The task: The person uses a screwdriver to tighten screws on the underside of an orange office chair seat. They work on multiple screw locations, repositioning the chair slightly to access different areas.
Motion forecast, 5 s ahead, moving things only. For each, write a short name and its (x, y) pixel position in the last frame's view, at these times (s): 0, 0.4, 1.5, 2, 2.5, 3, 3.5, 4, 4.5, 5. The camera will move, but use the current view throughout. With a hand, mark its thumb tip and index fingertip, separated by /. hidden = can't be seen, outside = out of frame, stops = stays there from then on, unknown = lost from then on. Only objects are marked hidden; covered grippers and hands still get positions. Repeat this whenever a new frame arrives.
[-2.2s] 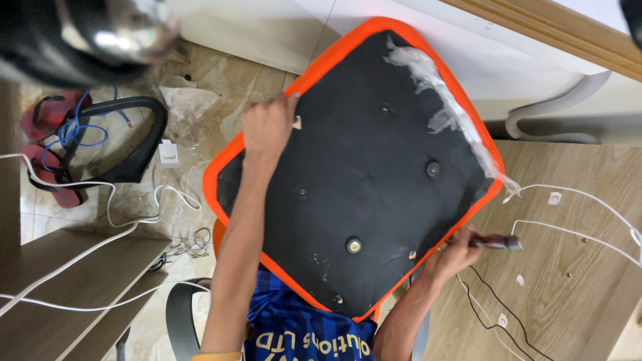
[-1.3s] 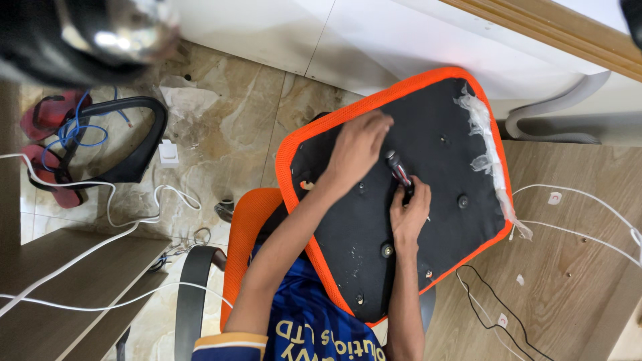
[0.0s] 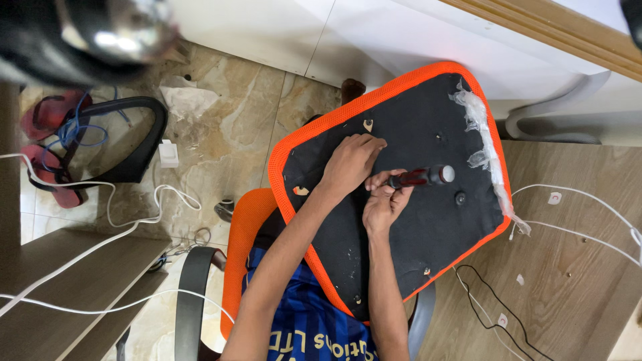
red and black screwdriver: (409, 178) (408, 183) (405, 185) (400, 192) (412, 190) (406, 182) (406, 182) (406, 182) (407, 182) (387, 191)
left hand: (376, 149)/(381, 142) (376, 150)/(381, 144) (379, 157)/(383, 156) (379, 157)/(380, 153) (379, 156)/(379, 154) (377, 156)/(379, 152) (374, 155)/(376, 151) (372, 157)/(374, 151) (369, 158)/(373, 151) (357, 167)/(364, 158)
right hand: (390, 184)/(392, 172) (397, 190)/(392, 176) (390, 193)/(388, 177) (394, 202)/(377, 188) (410, 201)/(387, 190) (393, 190)/(396, 172) (391, 190)/(394, 172) (392, 189)/(393, 173) (392, 191)/(394, 172) (383, 199)/(368, 182)

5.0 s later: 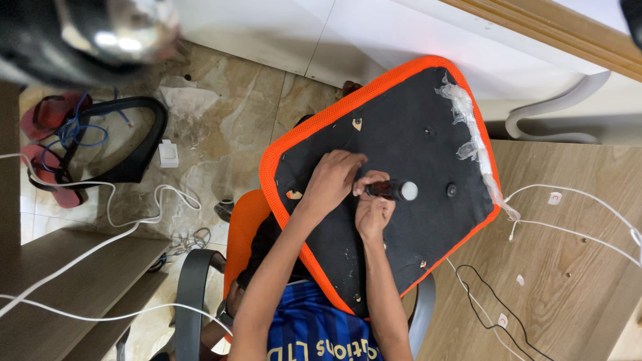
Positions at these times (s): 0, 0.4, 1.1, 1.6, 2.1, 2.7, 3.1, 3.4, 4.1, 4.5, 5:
orange chair seat with black underside: (379, 187) (376, 185) (376, 185) (377, 185) (377, 185) (377, 185) (372, 183) (365, 179) (344, 167) (336, 165) (342, 166)
red and black screwdriver: (385, 190) (367, 191) (395, 178) (396, 176) (395, 177) (393, 178) (366, 183) (377, 177) (334, 178) (311, 178) (285, 184)
left hand: (355, 166)/(361, 157) (340, 191)/(347, 183) (352, 188)/(352, 184) (352, 189)/(352, 184) (351, 191)/(351, 183) (349, 193)/(350, 182) (338, 191)/(341, 181) (333, 194)/(334, 184) (301, 195)/(300, 185) (292, 197)/(288, 184) (286, 192)/(283, 179)
right hand: (381, 198)/(366, 181) (362, 196)/(362, 180) (370, 189)/(377, 171) (369, 184)/(376, 170) (369, 182)/(375, 169) (370, 184)/(379, 169) (350, 185)/(355, 177) (345, 190)/(347, 183) (312, 186)/(310, 181) (298, 184)/(295, 180) (291, 186)/(287, 181)

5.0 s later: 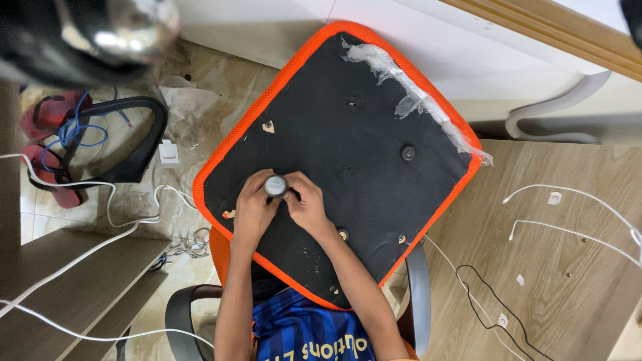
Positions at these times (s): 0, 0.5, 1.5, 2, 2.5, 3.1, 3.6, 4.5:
red and black screwdriver: (277, 187) (297, 170) (309, 164) (287, 177) (290, 165) (290, 174) (293, 171) (301, 173)

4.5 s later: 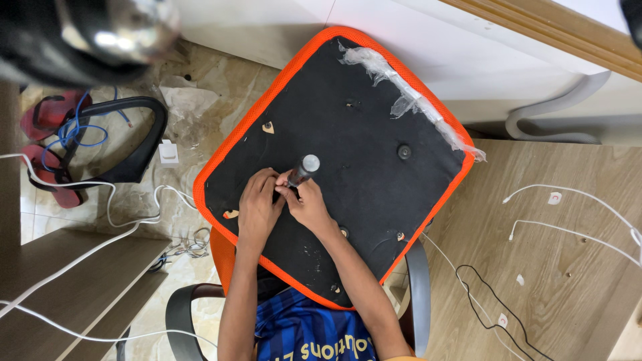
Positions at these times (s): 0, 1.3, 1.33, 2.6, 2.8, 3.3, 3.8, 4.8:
orange chair seat with black underside: (332, 167) (345, 174) (346, 174) (346, 175) (346, 175) (344, 174) stops
red and black screwdriver: (301, 172) (312, 179) (313, 176) (301, 202) (290, 192) (312, 179) (315, 166) (265, 178)
left hand: (282, 192)/(277, 179) (298, 195)/(293, 181) (299, 195)/(294, 181) (289, 195)/(293, 183) (296, 196)/(294, 186) (291, 194)/(293, 182) (298, 191)/(295, 184) (291, 189)/(289, 183)
right hand: (279, 186)/(278, 180) (308, 187)/(299, 181) (308, 186)/(300, 180) (291, 194)/(294, 190) (299, 188)/(299, 183) (308, 190)/(296, 186) (310, 182)/(303, 181) (304, 189)/(298, 188)

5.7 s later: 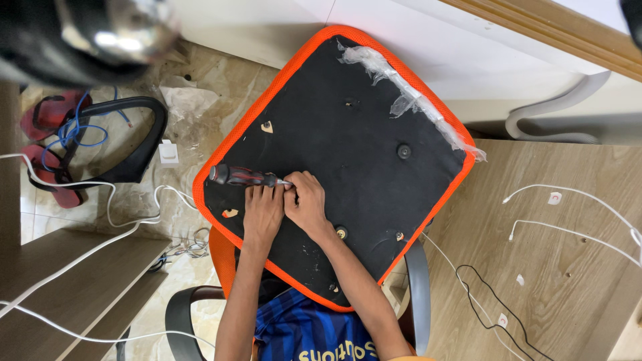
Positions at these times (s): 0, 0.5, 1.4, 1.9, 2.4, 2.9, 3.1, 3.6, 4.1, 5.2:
orange chair seat with black underside: (332, 168) (334, 170) (336, 171) (338, 171) (335, 170) (335, 170) (335, 170) (335, 170) (340, 172) (353, 198)
red and black screwdriver: (249, 178) (261, 164) (267, 158) (261, 167) (262, 157) (265, 170) (265, 170) (265, 170) (258, 144) (248, 199)
screw with black round cap: hidden (287, 185) (287, 188) (287, 190) (295, 181) (289, 188) (293, 187) (303, 186) (313, 184) (389, 115)
left hand: (280, 194)/(280, 184) (287, 193)/(279, 178) (290, 186)/(288, 183) (288, 198)/(285, 180) (284, 191)/(276, 188) (277, 171)/(276, 155) (279, 172)/(276, 155) (277, 172)/(275, 157) (269, 139)/(255, 136) (264, 182)/(248, 197)
right hand: (293, 187)/(288, 186) (299, 183)/(295, 181) (304, 182)/(299, 179) (300, 185)/(296, 184) (304, 183)/(296, 169) (275, 194)/(289, 185) (281, 191)/(286, 185) (294, 193)/(290, 193) (312, 181)/(307, 177) (388, 111)/(394, 102)

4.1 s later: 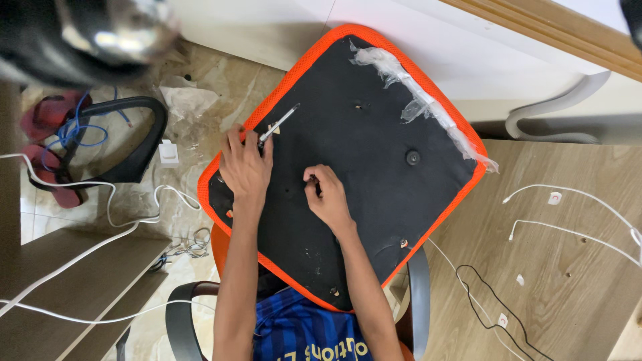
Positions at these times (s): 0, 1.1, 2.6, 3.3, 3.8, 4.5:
orange chair seat with black underside: (340, 170) (353, 197) (338, 198) stops
red and black screwdriver: (257, 143) (247, 198) (309, 153) (303, 152) (309, 153) (309, 152)
screw with black round cap: (313, 183) (389, 113) (343, 136) (334, 139) (334, 136) (338, 133)
left hand: (268, 138)/(253, 135) (263, 182)/(247, 196) (318, 150)/(317, 137) stops
right hand: (311, 180)/(307, 177) (388, 109)/(394, 101) (338, 136)/(342, 126) (328, 134)/(329, 125) (331, 129)/(336, 126) (329, 128)/(339, 127)

